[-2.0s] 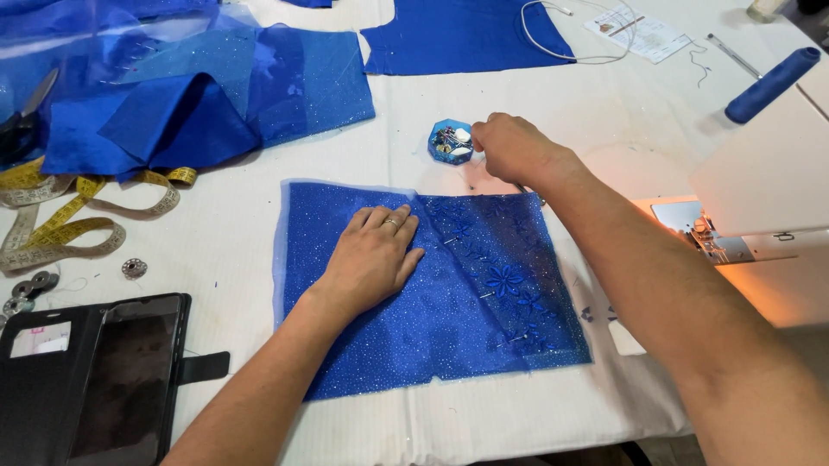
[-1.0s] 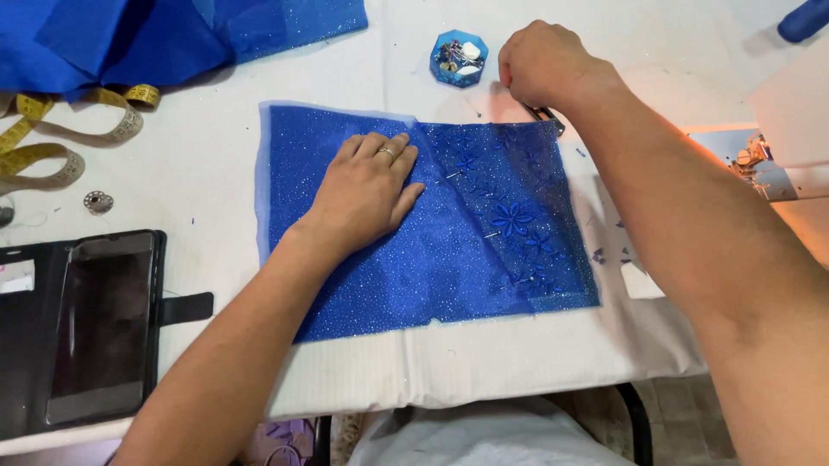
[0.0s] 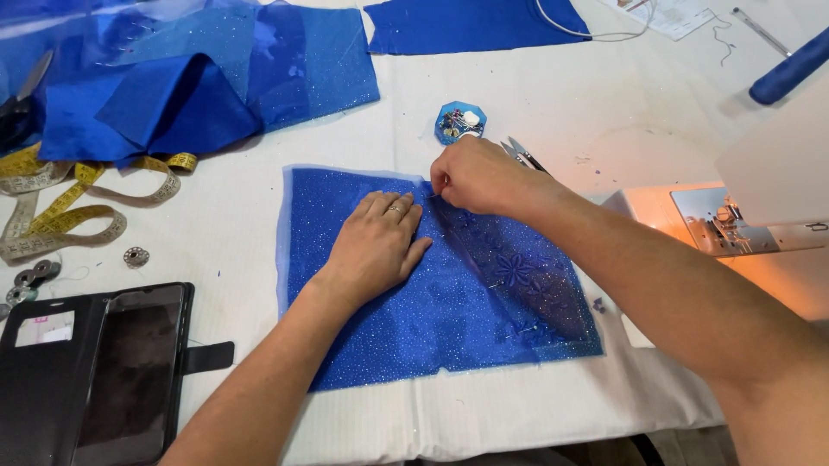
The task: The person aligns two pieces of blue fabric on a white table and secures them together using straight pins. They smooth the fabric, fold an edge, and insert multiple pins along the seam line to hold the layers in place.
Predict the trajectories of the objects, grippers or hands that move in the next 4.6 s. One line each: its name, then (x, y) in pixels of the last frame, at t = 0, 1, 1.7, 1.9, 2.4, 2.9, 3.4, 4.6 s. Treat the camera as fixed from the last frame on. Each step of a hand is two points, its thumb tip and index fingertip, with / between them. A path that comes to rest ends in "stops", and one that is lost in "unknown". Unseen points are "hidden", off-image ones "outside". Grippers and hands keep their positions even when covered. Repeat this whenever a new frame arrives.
left hand: (430, 239)/(418, 208) (429, 238)/(420, 210) (421, 219)/(407, 188) (421, 188)/(402, 154) (415, 204)/(414, 182) (413, 202)/(412, 180) (406, 203)/(410, 178) (411, 207)/(423, 182)

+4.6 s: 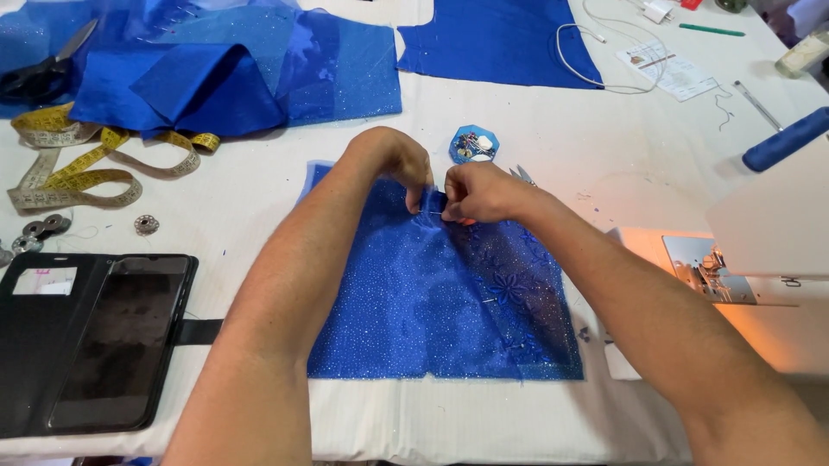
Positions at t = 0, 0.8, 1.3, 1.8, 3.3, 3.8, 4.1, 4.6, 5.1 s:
straight pin: hidden hidden hidden hidden (465, 262) (455, 264) (446, 268) (437, 275) (438, 277)
left hand: (418, 217)/(432, 195) (433, 208)/(430, 181) (475, 318)/(451, 242) (461, 354)/(453, 276) (440, 349)/(442, 336) (437, 310)/(430, 281) (431, 319)/(423, 288) stops
right hand: (450, 217)/(452, 209) (490, 136)/(486, 129) (478, 147)/(475, 147) (481, 193)/(496, 190) (479, 262)/(473, 263) (465, 265)/(465, 266) (460, 266)/(463, 272) (458, 275)/(454, 280) (455, 276)/(448, 277)

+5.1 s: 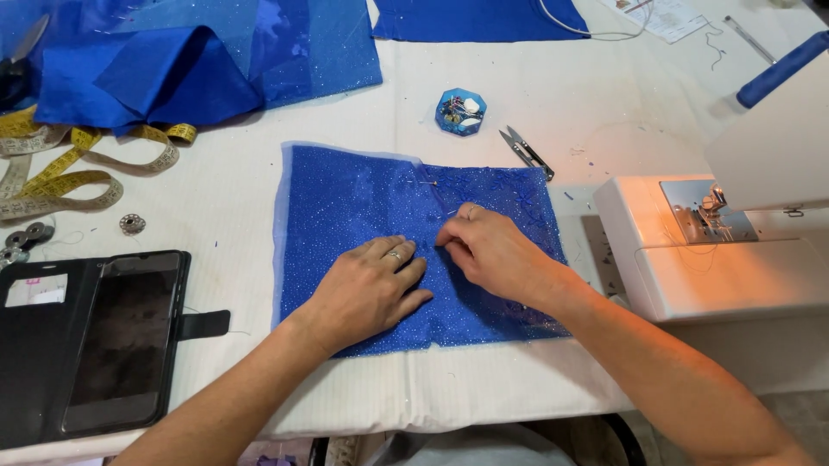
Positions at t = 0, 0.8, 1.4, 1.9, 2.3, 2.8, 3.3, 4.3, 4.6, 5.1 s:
glittery blue layered fabric panel: (424, 251) (424, 251) (424, 251) (424, 251) (424, 250) (428, 249) (449, 250) (432, 252) stops
left hand: (430, 289)/(424, 261) (432, 291)/(420, 260) (432, 289)/(417, 252) (423, 265)/(405, 228) (304, 206)/(256, 219) (342, 228)/(320, 218) (404, 179)/(388, 163) (409, 259)/(419, 244) stops
right hand: (450, 244)/(444, 245) (445, 243)/(443, 242) (446, 242)/(445, 241) (449, 242)/(446, 241) (449, 244)/(446, 243) (451, 244)/(447, 242) (461, 238)/(458, 236) (447, 242)/(447, 243) stops

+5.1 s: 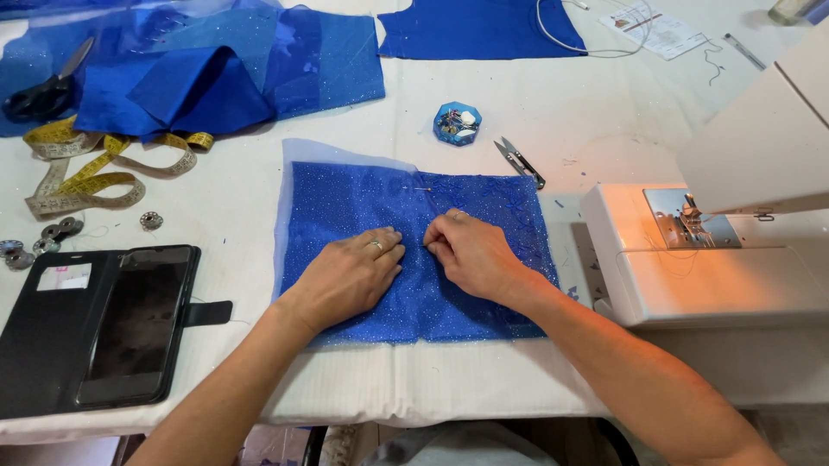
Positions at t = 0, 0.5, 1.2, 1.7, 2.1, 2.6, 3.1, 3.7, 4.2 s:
left hand: (397, 263)/(401, 248) (401, 263)/(404, 250) (433, 272)/(421, 228) (450, 320)/(446, 245) (422, 357)/(431, 305) (422, 325)/(434, 303) (396, 376)/(388, 368) (482, 309)/(454, 225) (481, 311)/(454, 225)
right hand: (432, 245)/(432, 244) (430, 245)/(430, 247) (434, 247)/(432, 235) (469, 111)/(458, 115) (457, 120)/(467, 118) (450, 123)/(467, 117) (464, 117)/(471, 113) (456, 123)/(466, 119) (455, 112)/(465, 115)

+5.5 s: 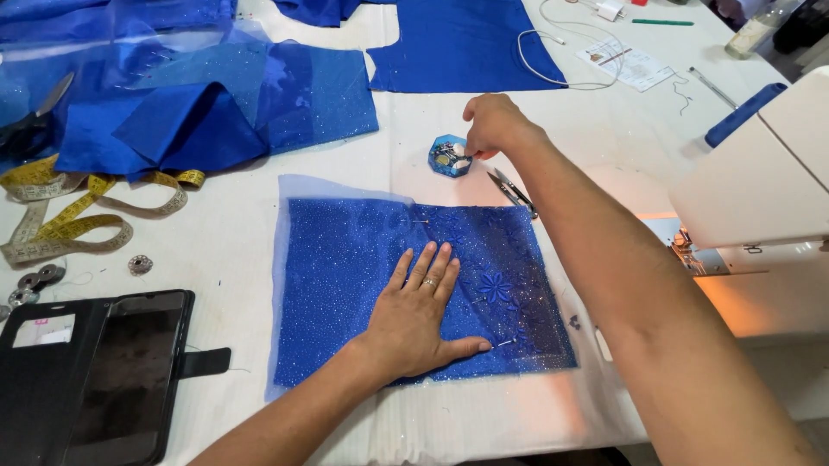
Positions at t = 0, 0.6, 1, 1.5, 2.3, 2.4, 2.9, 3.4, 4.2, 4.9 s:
straight pin: (466, 158) (463, 187) (464, 326) (445, 343) (445, 361) (444, 362) (446, 361) (446, 358) stops
left hand: (491, 347)/(453, 265) (406, 309)/(418, 296) (426, 347)/(430, 341) (419, 367)/(404, 368) (408, 399)/(407, 378) (401, 397)/(410, 373) (413, 371)/(426, 352) (419, 356)/(417, 368) (412, 351)/(421, 351) (417, 345)/(422, 354)
right hand: (473, 154)/(468, 126) (476, 188)/(468, 191) (474, 316)/(468, 315) (451, 340)/(446, 339) (456, 357)/(450, 360) (455, 358)/(452, 361) (460, 359)/(454, 364) (460, 354)/(458, 360) (452, 356)/(456, 351) (445, 359)/(457, 350)

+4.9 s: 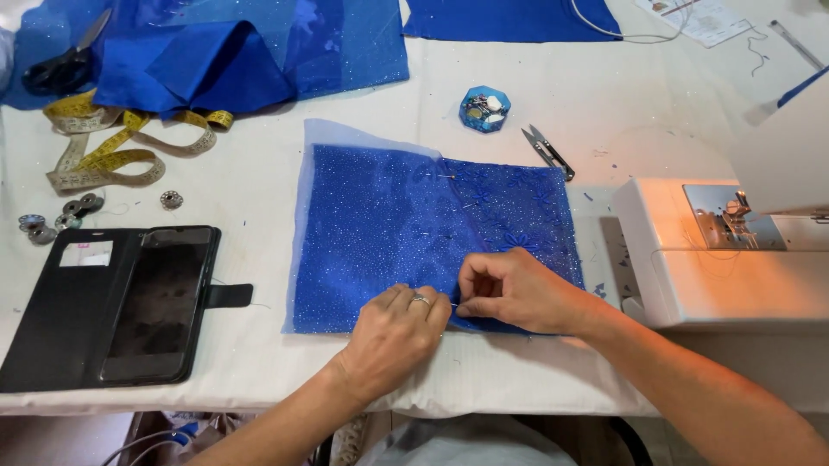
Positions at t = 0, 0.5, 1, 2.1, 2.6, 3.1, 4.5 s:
glittery blue layered fabric panel: (439, 241) (440, 245) (440, 245) (444, 246) (501, 237) stops
straight pin: (455, 306) (488, 305) (522, 305) stops
left hand: (430, 295)/(434, 305) (425, 323)/(439, 303) (324, 343)/(348, 315) (457, 284)/(438, 196) (507, 281)/(485, 188) (515, 305)/(488, 199) (499, 298)/(496, 285)
right hand: (457, 312)/(470, 304) (466, 383)/(445, 286) (448, 323)/(442, 247) (545, 228)/(570, 205) (620, 186)/(640, 150) (587, 170)/(601, 142) (600, 158)/(599, 165)

